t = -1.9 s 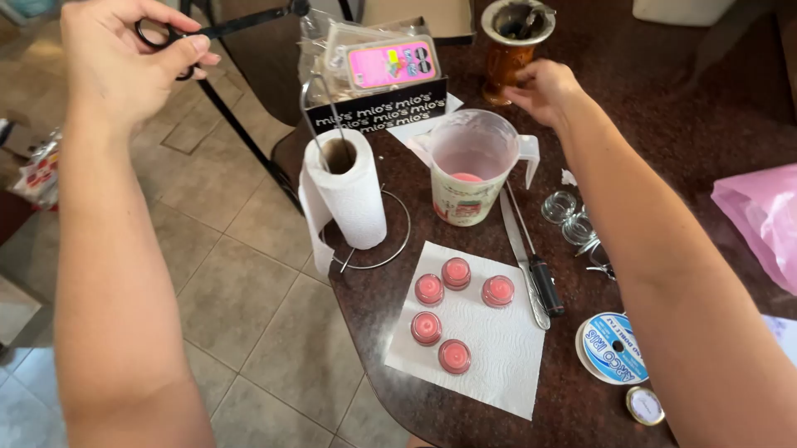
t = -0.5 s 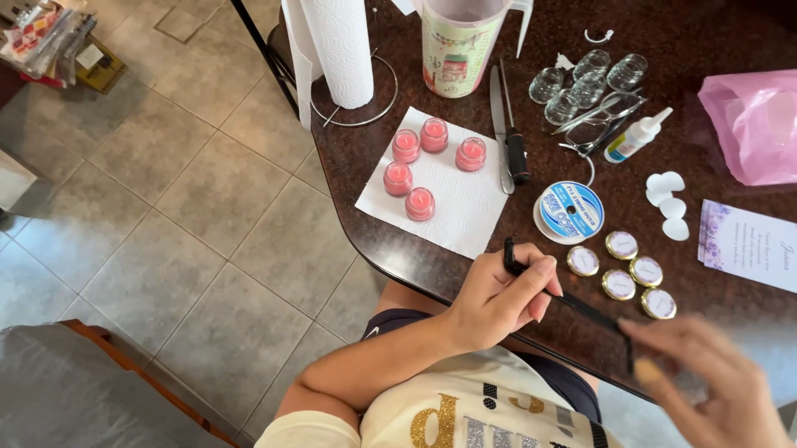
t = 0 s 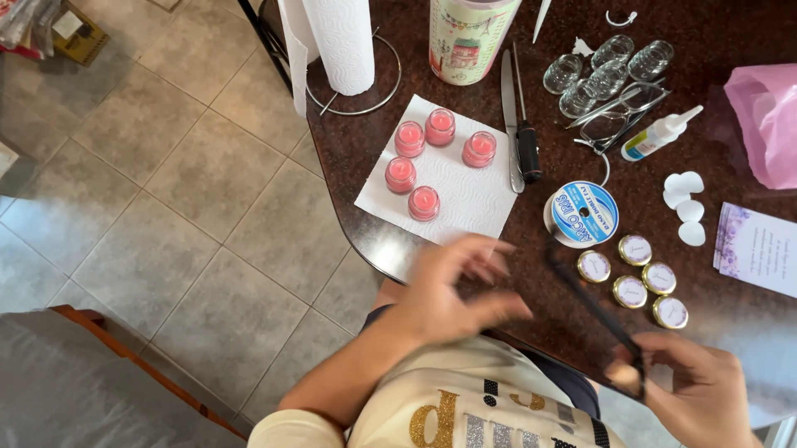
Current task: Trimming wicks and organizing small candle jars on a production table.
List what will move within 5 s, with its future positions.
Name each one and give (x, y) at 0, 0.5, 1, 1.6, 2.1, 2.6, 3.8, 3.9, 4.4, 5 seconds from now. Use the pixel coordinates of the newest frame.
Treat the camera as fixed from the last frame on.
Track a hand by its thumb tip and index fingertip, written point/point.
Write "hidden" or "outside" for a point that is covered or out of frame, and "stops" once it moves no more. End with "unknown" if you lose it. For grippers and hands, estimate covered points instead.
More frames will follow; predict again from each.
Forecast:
black wick trimmer scissors: (598, 314) (623, 306) (615, 271) (586, 243) (581, 241) (584, 241) (638, 278) (734, 286) (708, 263) (591, 256)
small pink candle jar: (423, 203) (434, 206) (491, 227) stops
left hand: (522, 314)/(510, 250) (447, 212)/(424, 198) (488, 239)/(489, 206) (480, 214)/(470, 218) (484, 223)/(476, 221) (484, 215)/(481, 209) outside (525, 432)/(520, 424) (248, 272)/(242, 280) (484, 217)/(477, 221)
right hand: (612, 367)/(626, 349) (630, 370)/(647, 346) (663, 334)/(676, 280) (634, 287)/(643, 234) (631, 282)/(631, 227) (628, 283)/(636, 223) (643, 379)/(646, 318) (681, 378)/(697, 329) (695, 342)/(727, 294) (630, 298)/(645, 243)

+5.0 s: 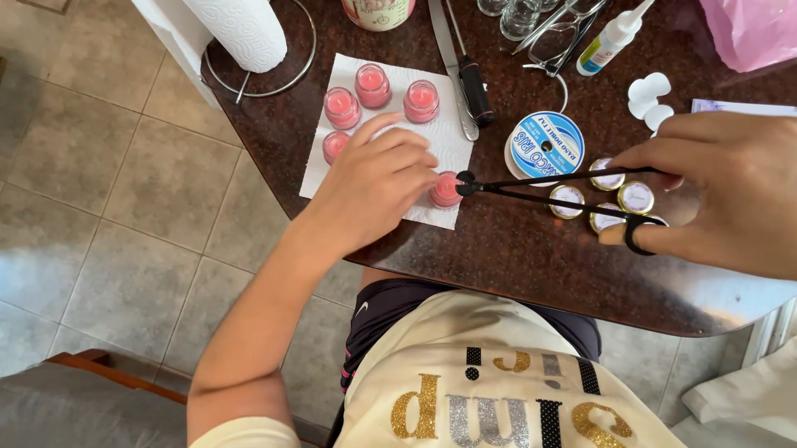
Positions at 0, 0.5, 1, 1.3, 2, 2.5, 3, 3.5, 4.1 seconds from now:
black wick trimmer scissors: (558, 192) (537, 188) (533, 187) (532, 185) (586, 143) (626, 204) (612, 240) (607, 240) (599, 252)
left hand: (436, 176)/(429, 182) (433, 186)/(425, 191) (439, 183)/(429, 187) (440, 181)/(439, 186) (433, 146)/(429, 150) (437, 168)/(435, 164) (434, 190)/(440, 184) (432, 178)/(434, 173) (430, 187)/(432, 186)
right hand: (605, 229)/(613, 165) (585, 231)/(586, 149) (587, 226)/(584, 149) (586, 217)/(588, 160) (659, 201)/(650, 112) (696, 269)/(690, 198) (649, 300)/(671, 245) (644, 299)/(666, 247) (639, 307)/(655, 263)

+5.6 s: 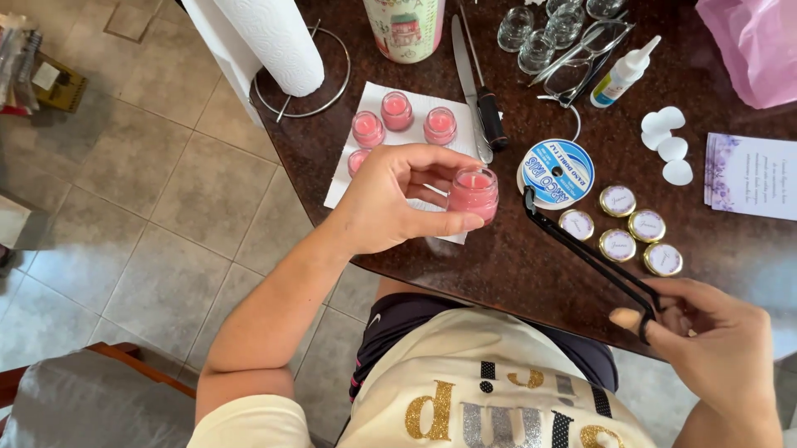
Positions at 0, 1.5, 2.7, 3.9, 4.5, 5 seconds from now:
black wick trimmer scissors: (595, 259) (576, 236) (552, 233) stops
small pink candle jar: (473, 195) (451, 210) (456, 215) stops
left hand: (476, 226)/(482, 170) (468, 228)/(456, 188) (475, 233)/(459, 192) (476, 234)/(460, 193) (470, 229)/(457, 209) (469, 229)/(460, 206)
right hand: (649, 321)/(647, 286) (644, 283)/(632, 219) (608, 280)/(605, 209) (611, 278)/(604, 222) (613, 281)/(603, 222) (612, 269)/(608, 227)

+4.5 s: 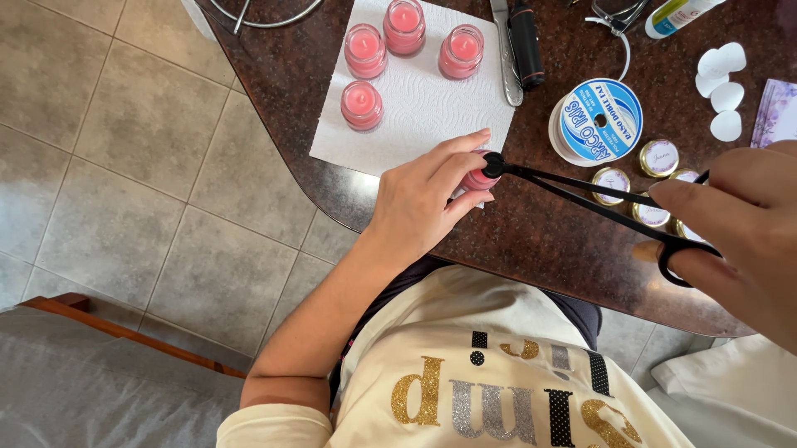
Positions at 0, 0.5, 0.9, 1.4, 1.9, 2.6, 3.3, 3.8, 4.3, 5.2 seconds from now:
black wick trimmer scissors: (590, 197) (593, 196) (600, 191) (593, 193) (594, 192) (617, 135) (569, 146) (579, 142) (571, 147) (672, 165)
left hand: (490, 188)/(480, 165) (489, 187)/(485, 161) (491, 194)/(483, 147) (491, 188)/(486, 147) (491, 187)/(486, 150) (485, 185)/(485, 158) (484, 189)/(491, 171) (487, 175)/(471, 129) (491, 92)/(479, 77) (498, 198)/(491, 142)
right hand: (655, 254)/(655, 187) (656, 240)/(660, 193) (675, 238)/(672, 185) (653, 251)/(659, 166) (655, 247)/(660, 176) (670, 191)/(673, 139) (618, 189)/(629, 158) (622, 187)/(651, 147) (635, 194)/(649, 154) (691, 229)/(770, 174)

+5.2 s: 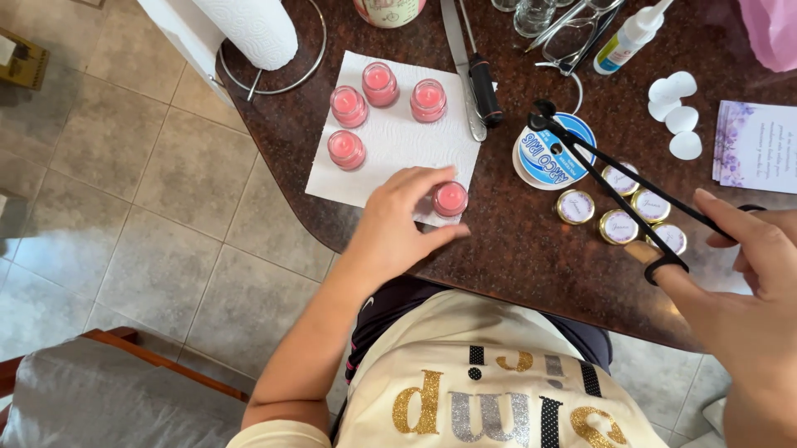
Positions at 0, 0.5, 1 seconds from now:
black wick trimmer scissors: (623, 184) (627, 196) (638, 209)
small pink candle jar: (450, 199) (406, 143) (406, 143)
small pink candle jar: (346, 149) (363, 164) (381, 181)
left hand: (463, 221)/(452, 172) (417, 160)/(381, 115) (394, 193)/(379, 159)
right hand: (648, 243)/(710, 188) (668, 269)/(708, 207) (671, 277)/(708, 222)

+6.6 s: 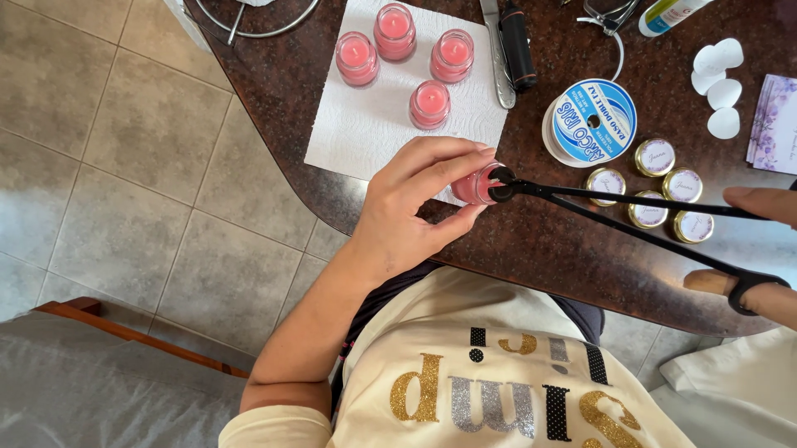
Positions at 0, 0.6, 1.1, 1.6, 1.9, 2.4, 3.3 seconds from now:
black wick trimmer scissors: hidden (628, 209) (622, 153) (565, 164) (582, 162) (547, 167) (568, 144)
left hand: (486, 193)/(491, 156) (486, 191)/(493, 155) (470, 202)/(474, 163) (448, 145)/(441, 133) (446, 125)/(444, 123) (490, 201)/(465, 168) (482, 206)/(468, 175)

